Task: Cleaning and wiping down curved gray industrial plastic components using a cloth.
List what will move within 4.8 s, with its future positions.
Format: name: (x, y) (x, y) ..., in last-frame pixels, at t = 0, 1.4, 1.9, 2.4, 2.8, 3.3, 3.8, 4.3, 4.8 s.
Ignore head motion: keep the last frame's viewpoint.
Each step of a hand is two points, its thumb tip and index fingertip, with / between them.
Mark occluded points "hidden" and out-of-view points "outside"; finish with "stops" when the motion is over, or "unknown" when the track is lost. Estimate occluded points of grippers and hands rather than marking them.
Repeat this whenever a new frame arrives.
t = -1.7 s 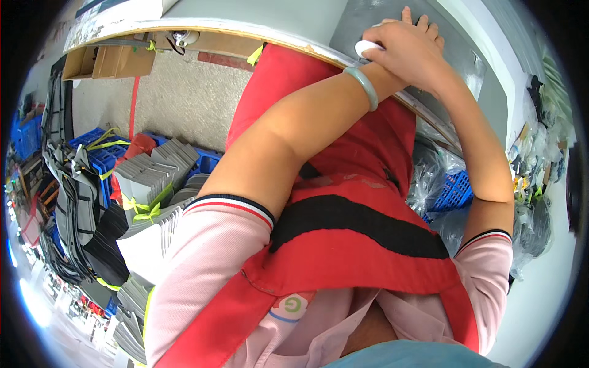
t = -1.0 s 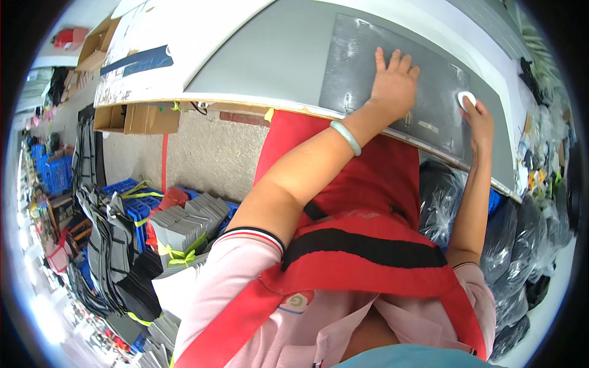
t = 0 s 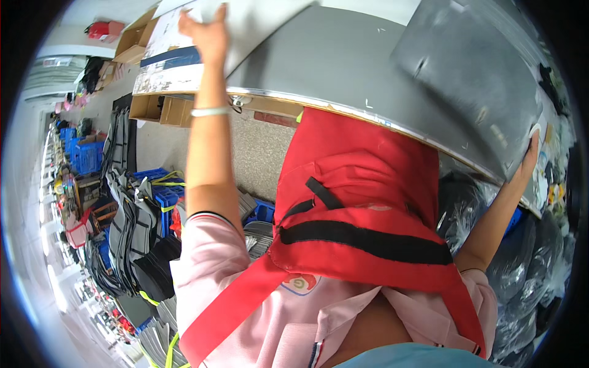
gray plastic template with cutouts: (479, 83) (529, 158) (489, 269) (490, 227) (495, 237) (488, 234) (487, 241) (467, 224) (464, 215)
white round tailor's chalk: (536, 132) (534, 220) (497, 311) (481, 237) (479, 242) (475, 242) (479, 241) (467, 226) (470, 220)
dark blue cloth: hidden hidden (545, 197) (545, 197) (545, 197) (539, 194) (547, 173) (442, 76) (353, 40)
left hand: (248, 7)/(207, 9) (315, 44)/(306, 20) (500, 129)/(508, 127) (534, 197)/(538, 193) (547, 195)/(552, 191) (547, 181)/(548, 180) unknown
right hand: (536, 137)/(528, 125) (534, 222)/(533, 208) (498, 308)/(499, 305) (480, 239)/(478, 237) (478, 244)/(478, 244) (475, 245)/(475, 245) (479, 241)/(478, 239) (467, 225)/(467, 224) (472, 219)/(472, 218)

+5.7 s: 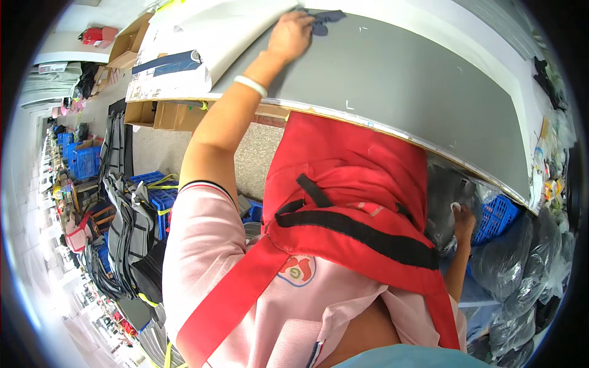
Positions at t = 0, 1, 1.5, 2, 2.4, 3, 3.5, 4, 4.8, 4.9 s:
gray plastic template with cutouts: (449, 202) (447, 204) (448, 208) (445, 205) (449, 201) (439, 203) (437, 199) (435, 201) (431, 204) (432, 206)
white round tailor's chalk: (456, 207) (453, 209) (453, 211) (449, 208) (451, 206) (446, 207) (446, 209) (444, 212) (436, 212) (436, 214)
dark blue cloth: (322, 20) (410, 36) (392, 30) (334, 28) (386, 74) (268, 55) (436, 98) (428, 114) (485, 114) (498, 127)
left hand: (315, 29)/(318, 20) (396, 49)/(407, 44) (365, 18)/(379, 19) (311, 35)/(321, 27) (360, 83)/(379, 81) (253, 75)/(261, 61) (409, 108)/(423, 105) (392, 115)/(410, 115) (471, 106)/(480, 107) (485, 119)/(494, 120)
right hand: (456, 208)/(458, 210) (454, 211)/(455, 211) (453, 209)/(454, 210) (451, 209)/(452, 211) (452, 206)/(453, 207) (446, 207)/(448, 207) (446, 209)/(447, 210) (445, 212)/(446, 212) (435, 214)/(436, 214) (436, 215)/(436, 215)

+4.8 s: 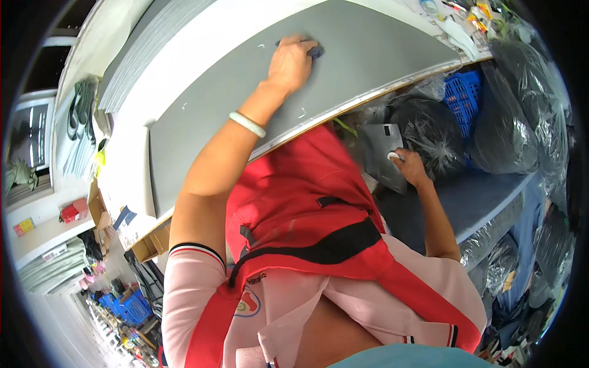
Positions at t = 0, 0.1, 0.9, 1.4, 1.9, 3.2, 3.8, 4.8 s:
gray plastic template with cutouts: (382, 155) (385, 155) (413, 144) (419, 144) (406, 151) (359, 152) (333, 115) (342, 101)
white round tailor's chalk: (393, 156) (395, 158) (416, 151) (419, 149) (416, 147) (471, 94) (379, 2) outside
dark blue cloth: (313, 51) (339, 43) (480, 30) (476, 30) (473, 30) hidden hidden hidden
large gray sheet with white backing: (267, 87) (267, 87) (267, 87) (267, 87) (251, 92) (187, 115) (189, 119) (180, 127)
left hand: (306, 57)/(316, 45) (329, 49)/(340, 38) (474, 30)/(473, 23) (414, 77)/(417, 58) (397, 60)/(392, 53) (111, 171)/(110, 177) (124, 186)/(125, 185) (131, 197)/(133, 199)
right hand: (393, 159)/(395, 157) (394, 160)/(397, 158) (416, 151)/(417, 150) (420, 152)/(421, 150) (416, 150)/(418, 149) (476, 82)/(451, 52) (379, 8)/outside (388, 9)/outside

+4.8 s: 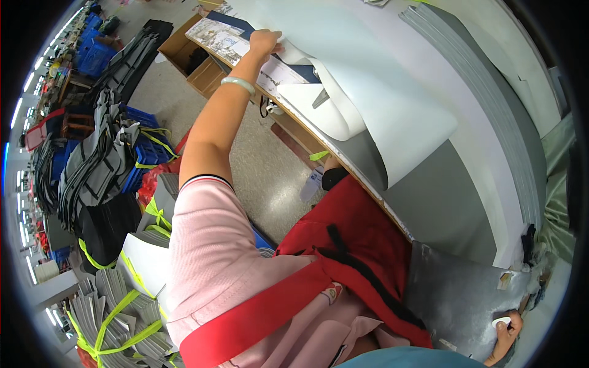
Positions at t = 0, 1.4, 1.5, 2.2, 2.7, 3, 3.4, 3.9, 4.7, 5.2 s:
gray plastic template with cutouts: (462, 302) (454, 305) (454, 305) (458, 239) (443, 227) (439, 221) (437, 222) (440, 219) stops
white round tailor's chalk: (502, 321) (501, 325) (500, 326) (513, 261) (474, 243) hidden hidden hidden (472, 240) (454, 267)
large gray sheet with white backing: (377, 92) (358, 90) (361, 87) (350, 66) stops
left hand: (284, 34)/(275, 35) (268, 43)/(265, 44) (271, 45)/(267, 45) (456, 185)/(465, 176) (416, 216)/(424, 207) (403, 221)/(413, 214) (400, 221)/(409, 214) (399, 218)/(408, 213) (448, 230)/(448, 226) (449, 224)/(455, 218)
right hand: (498, 328)/(502, 321) (499, 332)/(504, 321) (498, 332)/(503, 322) (512, 266)/(512, 255) (474, 242)/(470, 243) (474, 236)/(471, 238) (473, 238)/(470, 238) (472, 238)/(468, 240) (470, 240)/(470, 236) (453, 269)/(452, 265)

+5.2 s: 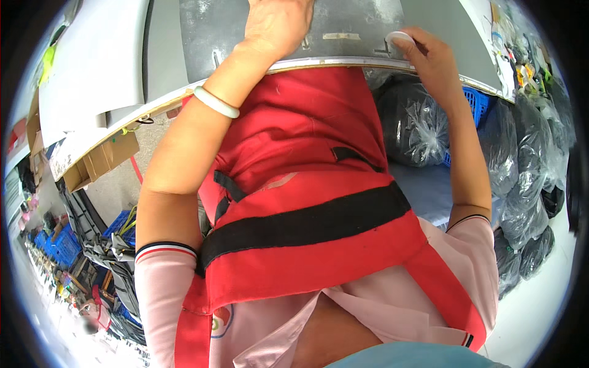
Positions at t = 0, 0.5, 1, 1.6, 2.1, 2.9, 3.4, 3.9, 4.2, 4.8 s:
white round tailor's chalk: (399, 38) (395, 48) (405, 35) outside outside outside outside (247, 40) (236, 35) outside
left hand: (312, 2)/outside (313, 3)/outside (313, 2)/outside (317, 10)/outside (313, 14)/outside (332, 12)/outside (330, 10)/outside (341, 4)/outside (343, 15)/outside (333, 13)/outside
right hand: (400, 40)/(397, 38) (394, 50)/(397, 45) (396, 35)/(395, 26) outside outside outside outside (244, 34)/(248, 24) (238, 45)/(238, 34) (270, 8)/outside

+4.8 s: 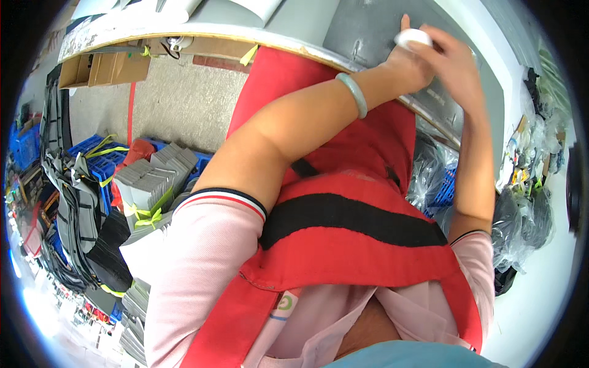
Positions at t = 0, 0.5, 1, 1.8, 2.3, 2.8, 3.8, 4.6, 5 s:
gray plastic template with cutouts: (414, 60) (420, 55) (456, 30) (436, 34) (471, 64) (455, 74) (469, 29) (414, 50) (412, 58)
white round tailor's chalk: (413, 39) (482, 89) (489, 90) (486, 89) (494, 91) hidden hidden (483, 80) (468, 74)
large gray sheet with white backing: (253, 7) (253, 7) (253, 7) outside outside outside outside outside hidden
large gray sheet with white backing: (304, 20) (304, 20) (304, 20) (304, 20) (304, 20) (413, 66) outside outside outside
left hand: (426, 71)/(434, 52) (419, 68)/(430, 54) (363, 7)/outside (117, 20)/(113, 20) outside (407, 88)/(409, 85) unknown
right hand: (413, 46)/(410, 36) (482, 87)/(478, 85) (491, 90)/(483, 80) (486, 85)/(479, 79) (495, 93)/(487, 85) (495, 99)/(485, 76) (514, 117)/(504, 97) (485, 83)/(480, 77) (468, 71)/(465, 69)

